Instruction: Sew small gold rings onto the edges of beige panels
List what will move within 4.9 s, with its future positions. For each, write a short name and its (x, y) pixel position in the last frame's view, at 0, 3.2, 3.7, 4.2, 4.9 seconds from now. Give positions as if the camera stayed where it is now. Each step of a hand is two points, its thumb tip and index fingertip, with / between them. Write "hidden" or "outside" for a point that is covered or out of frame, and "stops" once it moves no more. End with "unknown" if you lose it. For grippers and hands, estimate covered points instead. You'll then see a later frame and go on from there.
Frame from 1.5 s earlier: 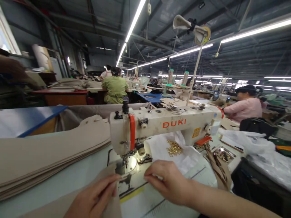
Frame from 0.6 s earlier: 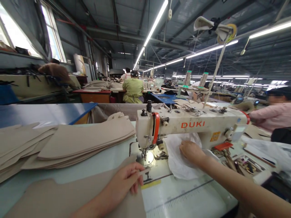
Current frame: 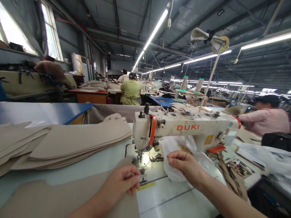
beige panel: (70, 197) hidden hidden (107, 177) (65, 208)
small gold ring: (168, 158) (135, 170) (136, 170) (137, 169) (138, 171)
right hand: (166, 160)/(165, 160) (137, 174)/(138, 174) (136, 175)/(139, 175) (135, 171)/(138, 174) (139, 174)/(139, 178)

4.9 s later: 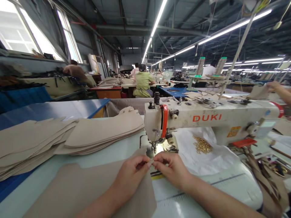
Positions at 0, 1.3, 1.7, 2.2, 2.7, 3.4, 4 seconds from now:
beige panel: (91, 189) (96, 199) (96, 198) (98, 198) (98, 195) (102, 190) (102, 190)
left hand: (151, 164)/(154, 168) (147, 167)/(150, 169) (149, 165)/(151, 172) (148, 165)/(151, 171) (148, 166)/(150, 172) (151, 164)/(152, 171) (153, 163)/(153, 168)
right hand: (153, 164)/(153, 168) (150, 166)/(152, 167) (152, 165)/(153, 168) (165, 185)/(163, 185) (154, 185)/(155, 182) (153, 186)/(157, 187) (154, 186)/(157, 186)

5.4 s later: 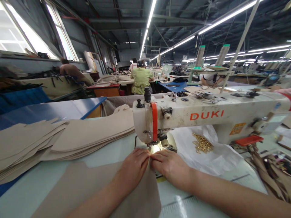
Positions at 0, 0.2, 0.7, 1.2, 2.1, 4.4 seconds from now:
beige panel: (98, 187) (101, 181) (103, 177) (98, 183) (102, 180) hidden
left hand: (148, 157)/(152, 159) (148, 154)/(152, 155) (149, 151)/(152, 153) (148, 154)/(152, 154) (146, 160)/(152, 155) unknown
right hand: (152, 171)/(153, 169) (153, 167)/(153, 165) (152, 165)/(153, 164) (152, 170)/(152, 167) (152, 171)/(153, 171) (146, 191)/(136, 186)

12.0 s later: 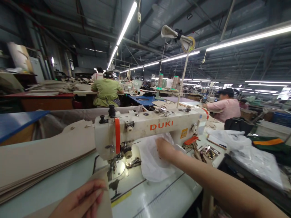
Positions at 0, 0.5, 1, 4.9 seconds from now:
beige panel: (73, 205) outside outside outside
small gold ring: hidden hidden (139, 165) (105, 190)
left hand: (102, 190)/(105, 194) (107, 193)/(106, 198) (105, 196)/(109, 195) (101, 192)/(96, 192)
right hand: (153, 148)/(153, 144) (148, 148)/(149, 146) (142, 166)/(143, 163) (101, 190)/(104, 194)

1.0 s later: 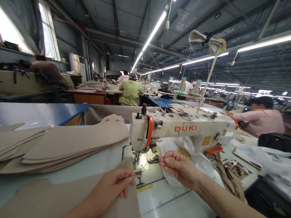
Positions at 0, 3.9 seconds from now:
beige panel: (70, 197) (89, 189)
small gold ring: (163, 160) (133, 174)
left hand: (134, 179)/(135, 179) (130, 174)/(126, 174)
right hand: (166, 161)/(165, 159) (130, 173)/(131, 177)

